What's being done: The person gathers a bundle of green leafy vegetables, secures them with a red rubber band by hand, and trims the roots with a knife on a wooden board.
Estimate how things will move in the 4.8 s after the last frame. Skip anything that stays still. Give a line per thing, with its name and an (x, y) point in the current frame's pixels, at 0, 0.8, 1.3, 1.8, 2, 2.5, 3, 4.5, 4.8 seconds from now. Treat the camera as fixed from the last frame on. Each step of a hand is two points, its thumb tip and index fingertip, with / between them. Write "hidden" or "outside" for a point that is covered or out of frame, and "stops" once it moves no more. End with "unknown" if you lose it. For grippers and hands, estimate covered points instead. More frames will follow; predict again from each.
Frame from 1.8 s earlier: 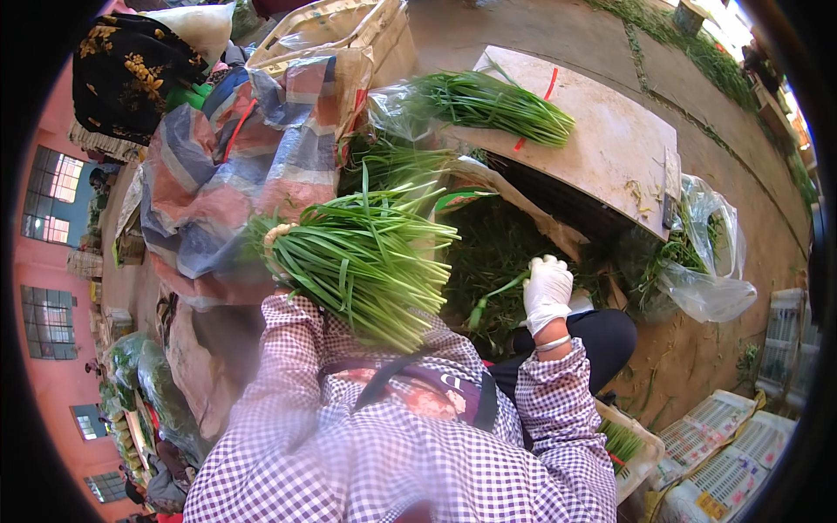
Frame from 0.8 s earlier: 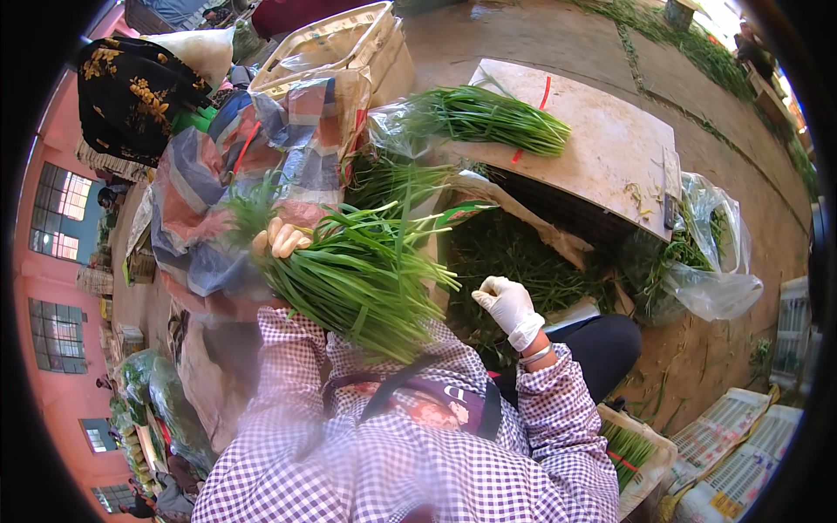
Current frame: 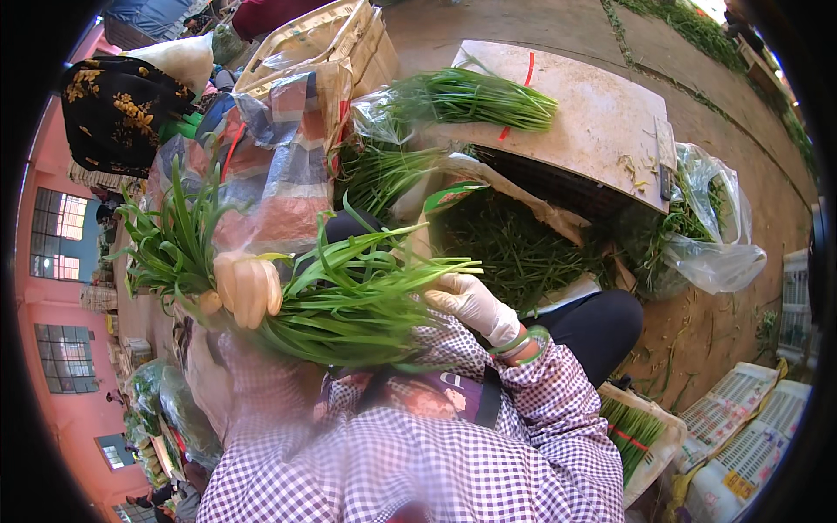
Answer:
bunch of green garlic chives: (298, 294) (303, 306) (306, 296) (289, 307) (288, 317) (281, 317) (336, 232) (623, 293) (616, 296)
left hand: (217, 305)/(226, 305) (235, 309)/(240, 317) (244, 295)/(250, 304) (241, 333)/(249, 333) (256, 360)/(266, 359) (277, 366)/(286, 371) (347, 216)/(363, 241) (485, 281)/(499, 258) (488, 252)/(498, 251)
right hand: (427, 296)/(415, 285) (404, 343)/(389, 318) (414, 338)/(409, 319) (455, 283)/(455, 258) (445, 281)/(446, 230) (415, 296)/(400, 293) (403, 344)/(393, 249) (644, 312)/(647, 275) (649, 306)/(642, 292)

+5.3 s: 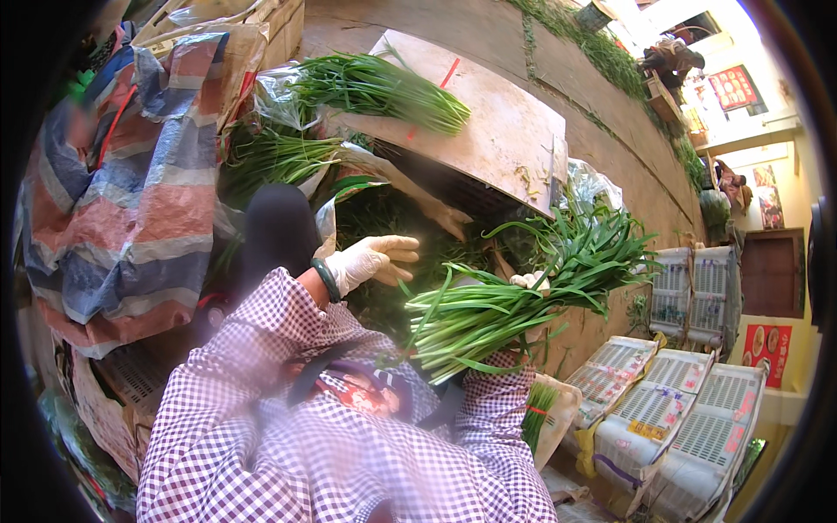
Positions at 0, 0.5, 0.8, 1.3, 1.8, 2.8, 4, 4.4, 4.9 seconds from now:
bunch of green garlic chives: (523, 294) (523, 295) (516, 286) (481, 251) (481, 223) (499, 169) (502, 151) stops
left hand: (402, 258)/(415, 241) (389, 298)/(412, 261) (430, 313)/(462, 270) (434, 288)/(459, 282) (449, 267)/(467, 270) (484, 189)/(485, 192) (487, 182)/(495, 190) (476, 187)/(491, 196) (480, 190)/(495, 200)
right hand: (555, 306)/(550, 289) (549, 311)/(544, 285) (540, 299)/(522, 270) (491, 257)/(473, 244) (497, 219)/(475, 212) (515, 210)/(494, 202) (501, 196)/(495, 198) (495, 195)/(507, 208) (501, 187)/(499, 180)

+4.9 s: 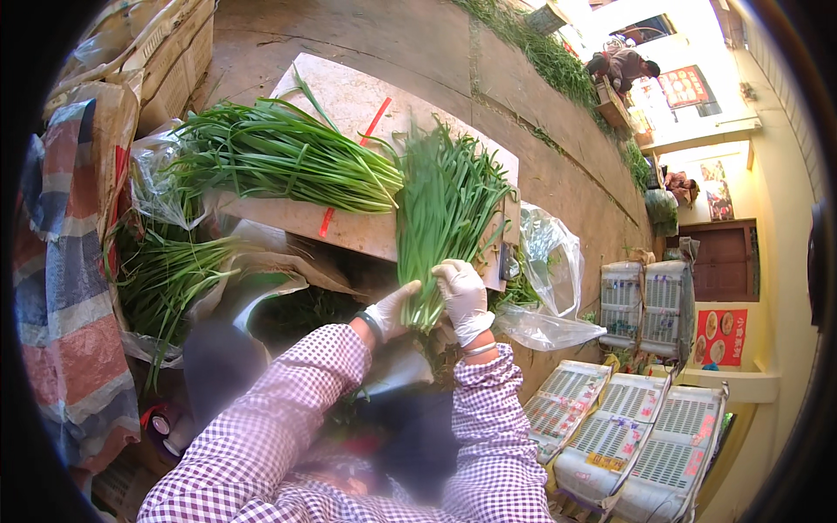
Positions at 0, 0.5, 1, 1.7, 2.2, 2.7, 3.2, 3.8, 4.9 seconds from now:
left hand: (417, 281)/(435, 286) (424, 290)/(440, 293) (418, 285)/(433, 288) (417, 284)/(430, 291) (423, 290)/(436, 291) (424, 289)/(442, 288) (422, 296)/(434, 295) (409, 300)/(424, 295) (423, 302)/(433, 302)
right hand: (443, 277)/(440, 268) (476, 237)/(470, 239) (427, 305)/(460, 276) (424, 312)/(426, 294) (427, 332)/(435, 335) (369, 397)/(367, 394) (432, 293)/(435, 282) (425, 286)/(431, 283) (436, 300)/(473, 282)

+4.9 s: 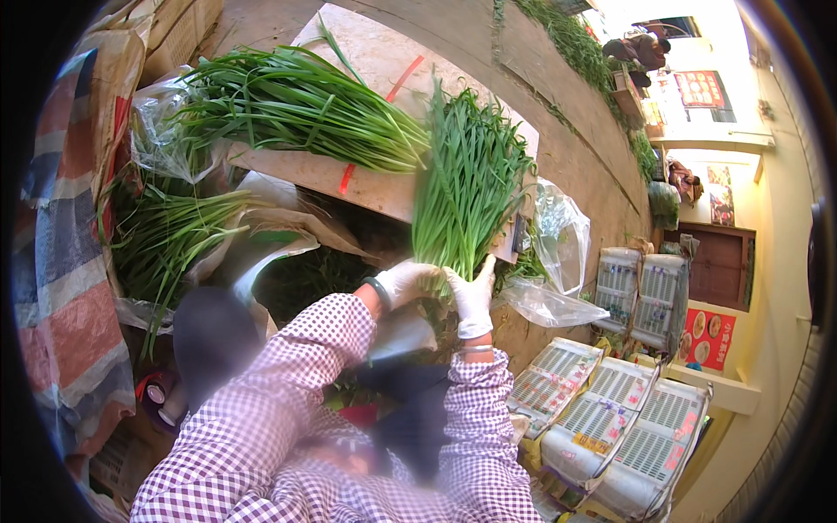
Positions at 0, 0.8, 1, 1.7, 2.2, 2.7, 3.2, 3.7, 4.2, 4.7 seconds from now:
bunch of green garlic chives: (466, 188) (468, 190) (466, 188) (467, 186) (466, 208) (467, 210) (467, 227) (552, 242) (531, 184) (495, 216)
left hand: (439, 269)/(447, 270) (445, 271)/(449, 267) (443, 272)/(448, 270) (451, 269)/(454, 272) (444, 291)/(451, 302) (443, 295)/(449, 320) (452, 281)/(457, 260) (527, 316)/(532, 253) (521, 241)/(513, 197) (514, 297)/(518, 270)
right hand: (450, 268)/(488, 253) (465, 268)/(458, 267) (469, 272)/(468, 269) (444, 290)/(450, 278) (462, 275)/(432, 265) (446, 273)/(433, 276) (420, 298)/(421, 283) (474, 287)/(478, 278) (462, 222)/(468, 206) (472, 308)/(486, 279)

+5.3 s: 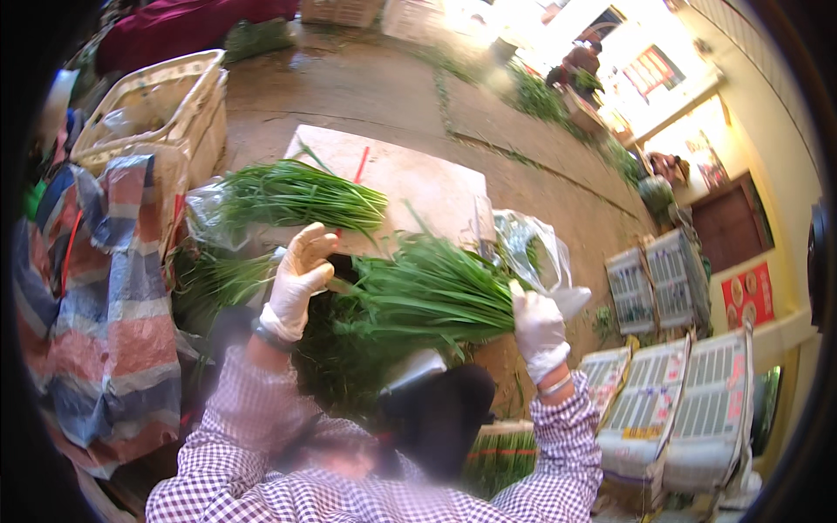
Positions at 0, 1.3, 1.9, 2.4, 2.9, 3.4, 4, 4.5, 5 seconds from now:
bunch of green garlic chives: (442, 295) (412, 381) (405, 376) (396, 394) (393, 388) (381, 404) (387, 414) (377, 390) (327, 320)
left hand: (334, 268)/(328, 228) (391, 397)/(401, 387) (315, 391)/(310, 383) (367, 363)/(376, 355) (331, 357)/(334, 353) (407, 417)/(429, 351) (401, 437)/(417, 413) (391, 406)/(400, 387) (333, 346)/(342, 303)
right hand: (524, 302)/(519, 283) (459, 360)/(451, 349) (474, 359)/(467, 345) (454, 374)/(442, 361) (461, 366)/(451, 353) (427, 376)/(418, 362) (392, 399)/(392, 392) (440, 323)/(442, 305) (428, 314)/(425, 298)

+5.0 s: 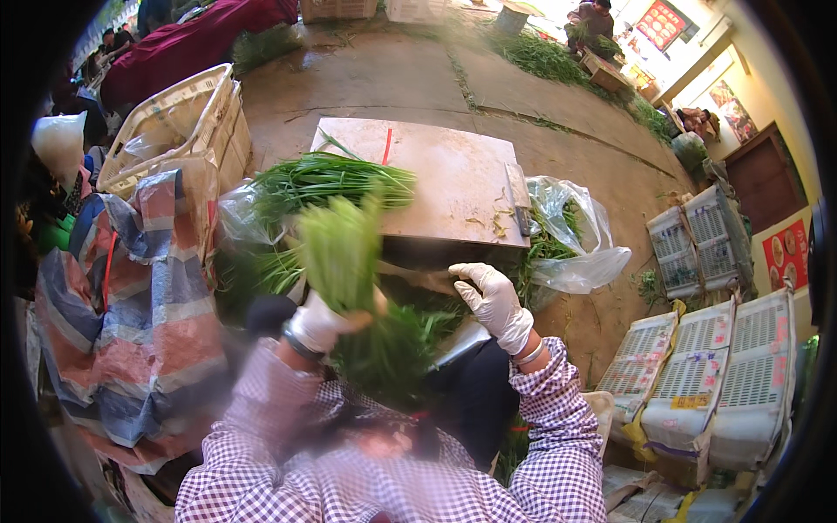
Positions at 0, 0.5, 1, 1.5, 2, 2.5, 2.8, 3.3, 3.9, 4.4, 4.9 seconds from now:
bunch of green garlic chives: (360, 294) (312, 164) (344, 171) (347, 175) (346, 174) (340, 160) (339, 176) (342, 179) (327, 182) (321, 188) (317, 191)
left hand: (366, 318)/(373, 277) (339, 174)/(346, 148) (368, 183)/(374, 168) (370, 189)/(376, 175) (370, 187)/(376, 173) (359, 175)/(367, 159) (360, 191)/(371, 175) (360, 194)/(372, 174) (366, 202)/(366, 164) (365, 209)/(377, 166) (394, 198)/(392, 179)
right hand: (462, 281)/(458, 265) (427, 207)/(431, 201) (398, 192)/(403, 187) (414, 192)/(416, 191) (413, 202)/(417, 200) (409, 196)/(410, 193) (413, 190)/(411, 183) (437, 184)/(432, 174) (387, 194)/(387, 166) (383, 208)/(386, 174) (392, 181)/(391, 178)

